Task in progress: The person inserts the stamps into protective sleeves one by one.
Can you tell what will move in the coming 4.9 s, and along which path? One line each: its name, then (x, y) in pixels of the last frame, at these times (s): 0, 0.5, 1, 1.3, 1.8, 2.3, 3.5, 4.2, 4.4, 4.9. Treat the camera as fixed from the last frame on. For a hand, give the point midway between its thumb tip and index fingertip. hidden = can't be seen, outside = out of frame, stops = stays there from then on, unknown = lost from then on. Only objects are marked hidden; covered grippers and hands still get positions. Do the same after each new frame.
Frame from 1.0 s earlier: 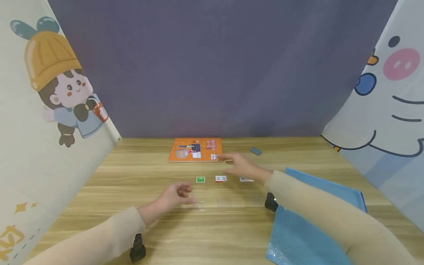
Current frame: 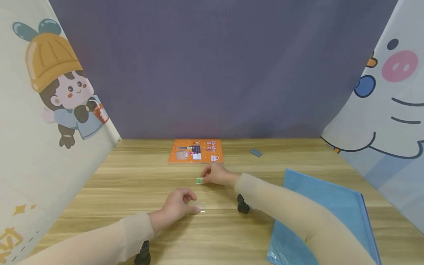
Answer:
green stamp: (199, 181) (199, 182) (199, 183) (199, 183) (199, 183) (200, 182) (206, 159) (212, 153) stops
clear protective sleeve: (199, 207) (200, 207) (200, 208) (201, 207) (200, 206) (198, 201) (195, 168) (198, 156) stops
left hand: (198, 209) (199, 210) (200, 211) (200, 210) (200, 209) (199, 204) (198, 172) (203, 160) stops
right hand: (202, 181) (202, 184) (201, 184) (201, 184) (201, 184) (202, 184) (208, 161) (214, 156) stops

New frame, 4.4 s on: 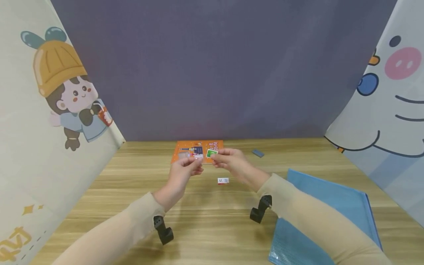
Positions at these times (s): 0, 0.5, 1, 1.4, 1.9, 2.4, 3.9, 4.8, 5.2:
green stamp: (211, 154) (212, 155) (216, 155) (219, 157) (220, 155) (221, 155) (221, 157) (220, 158) (218, 158)
clear protective sleeve: (198, 158) (201, 159) (208, 156) (213, 158) (217, 156) stops
left hand: (203, 161) (205, 159) (211, 157) (215, 158) (217, 156) (221, 157) (218, 159) stops
right hand: (214, 157) (214, 158) (218, 158) (221, 159) (225, 157) stops

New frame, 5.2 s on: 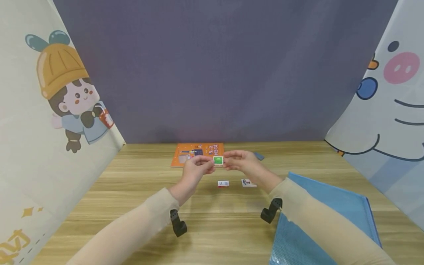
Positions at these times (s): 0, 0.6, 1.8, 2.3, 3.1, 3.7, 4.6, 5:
green stamp: (218, 160) (215, 164) (204, 176) (200, 180) (199, 186) stops
clear protective sleeve: (218, 160) (215, 164) (204, 176) (200, 180) (199, 186) stops
left hand: (215, 162) (213, 165) (202, 177) (198, 183) (197, 190) (197, 191) (196, 190) (202, 189)
right hand: (226, 159) (223, 163) (210, 174) (206, 180) (205, 186) (204, 188) (205, 185) (215, 178)

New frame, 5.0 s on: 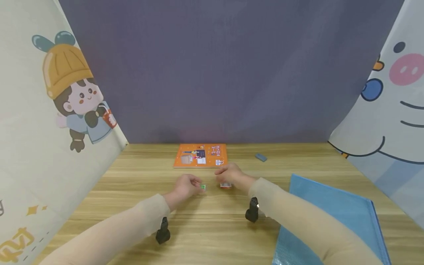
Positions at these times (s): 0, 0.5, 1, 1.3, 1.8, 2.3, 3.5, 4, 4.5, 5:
white and red stamp: (226, 185) (226, 185) (225, 185) (226, 184) (225, 184) (227, 182) (232, 164) (232, 156) stops
clear protective sleeve: (229, 210) (229, 210) (229, 210) (231, 210) (230, 208) (230, 204) (220, 174) (216, 162) stops
left hand: (204, 189) (221, 200) (228, 209) (229, 212) (228, 212) (228, 205) (221, 174) (219, 165) stops
right hand: (217, 179) (227, 183) (229, 186) (230, 186) (229, 185) (231, 184) (237, 165) (236, 159) stops

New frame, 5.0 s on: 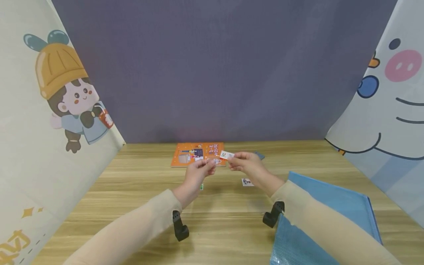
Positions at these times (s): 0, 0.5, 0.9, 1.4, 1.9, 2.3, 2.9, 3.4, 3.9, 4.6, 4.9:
white and red stamp: (227, 156) (225, 157) (224, 160) (223, 162) (224, 161) (224, 161) (222, 163) (220, 161) stops

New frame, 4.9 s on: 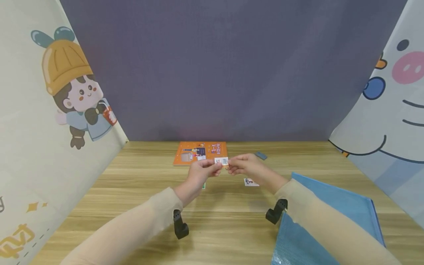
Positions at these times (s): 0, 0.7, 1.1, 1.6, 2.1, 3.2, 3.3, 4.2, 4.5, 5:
white and red stamp: (221, 161) (222, 162) (223, 162) (223, 161) (223, 161) (221, 164) (221, 165) (223, 174) (222, 178) (223, 184)
clear protective sleeve: (221, 161) (222, 162) (222, 162) (222, 161) (223, 161) (221, 164) (221, 165) (223, 174) (222, 178) (223, 184)
left hand: (223, 165) (224, 166) (221, 164) (219, 164) (219, 164) (217, 166) (217, 166) (220, 175) (219, 181) (220, 187)
right hand: (230, 164) (231, 164) (231, 164) (231, 164) (230, 165) (229, 164) (229, 165) (231, 173) (230, 178) (230, 184)

